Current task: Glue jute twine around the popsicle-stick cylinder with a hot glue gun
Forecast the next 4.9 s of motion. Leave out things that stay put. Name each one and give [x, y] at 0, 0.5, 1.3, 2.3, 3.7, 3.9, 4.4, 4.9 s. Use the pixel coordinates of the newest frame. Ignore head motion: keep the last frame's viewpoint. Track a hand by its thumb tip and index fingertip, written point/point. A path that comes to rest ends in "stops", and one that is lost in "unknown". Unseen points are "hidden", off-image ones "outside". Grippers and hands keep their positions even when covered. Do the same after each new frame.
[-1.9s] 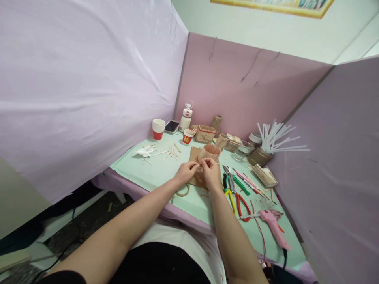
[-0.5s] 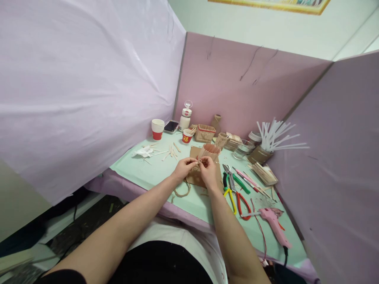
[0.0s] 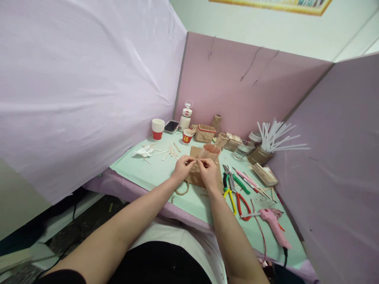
left hand: [195, 161]/[196, 162] [196, 162]/[195, 163] [200, 162]/[198, 165] [199, 166]/[200, 171] [200, 164]/[203, 164] [200, 165]/[203, 167] [203, 169]/[203, 174] [196, 161]/[196, 167]
right hand: [199, 160]/[198, 162] [198, 161]/[198, 162] [199, 160]/[199, 162] [203, 157]/[203, 160] [206, 156]/[201, 154] [201, 159]/[198, 160] [211, 158]/[208, 163] [200, 161]/[199, 155]

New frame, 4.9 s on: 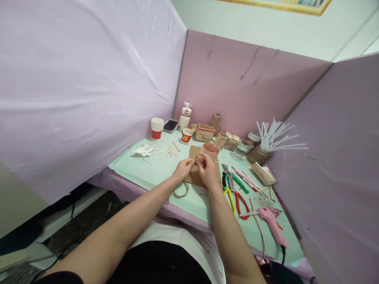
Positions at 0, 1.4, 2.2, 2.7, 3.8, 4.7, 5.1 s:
left hand: [195, 161]/[196, 166] [198, 164]/[201, 165] [195, 162]/[196, 163] [197, 161]/[196, 162] [196, 161]/[196, 161] [200, 166]/[197, 170] [203, 171]/[199, 176]
right hand: [199, 160]/[198, 154] [200, 159]/[199, 160] [199, 159]/[197, 160] [200, 159]/[199, 160] [198, 160]/[196, 162] [201, 159]/[200, 162] [208, 159]/[207, 162]

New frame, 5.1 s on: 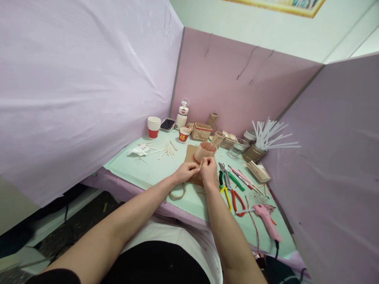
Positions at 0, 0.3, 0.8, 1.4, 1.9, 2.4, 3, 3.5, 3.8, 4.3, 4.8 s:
left hand: [201, 170]/[196, 175] [198, 167]/[197, 171] [196, 164]/[196, 169] [197, 165]/[198, 169] [197, 163]/[199, 161] [195, 162]/[199, 162] [198, 166]/[198, 172] [196, 163]/[198, 166] [193, 161]/[196, 163] [197, 159]/[198, 165] [196, 159]/[195, 165]
right hand: [205, 158]/[205, 161] [203, 156]/[202, 160] [201, 156]/[199, 161] [203, 155]/[202, 162] [204, 155]/[200, 161] [198, 157]/[195, 158] [202, 158]/[200, 162] [201, 158]/[202, 154] [196, 160]/[194, 160] [199, 158]/[198, 160] [196, 159]/[196, 162]

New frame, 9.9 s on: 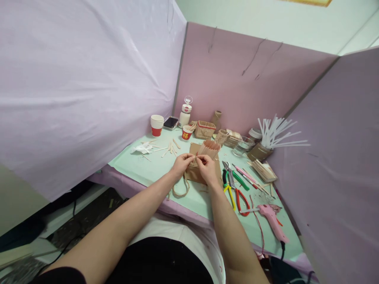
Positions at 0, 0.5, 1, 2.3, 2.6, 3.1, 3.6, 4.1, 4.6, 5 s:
left hand: [197, 156]/[195, 158] [197, 157]/[195, 160] [200, 161]/[196, 166] [203, 166]/[201, 171] [202, 162]/[203, 164] [201, 162]/[201, 167] [203, 168]/[202, 173] [202, 165]/[201, 169] [198, 159]/[197, 163] [199, 161]/[199, 163]
right hand: [197, 158]/[196, 158] [197, 160]/[197, 160] [204, 157]/[203, 159] [208, 153]/[211, 157] [212, 150]/[207, 153] [204, 155]/[204, 157] [206, 158]/[207, 158] [203, 158]/[204, 158] [196, 158]/[197, 158] [203, 154]/[201, 157]

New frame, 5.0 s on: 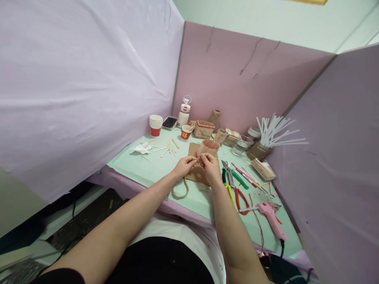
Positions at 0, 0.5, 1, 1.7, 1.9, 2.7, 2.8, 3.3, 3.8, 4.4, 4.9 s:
right hand: [202, 153]/[201, 157] [199, 156]/[198, 157] [197, 156]/[197, 158] [197, 156]/[196, 159] [197, 156]/[196, 159] [198, 157]/[195, 158] [197, 157]/[195, 158] stops

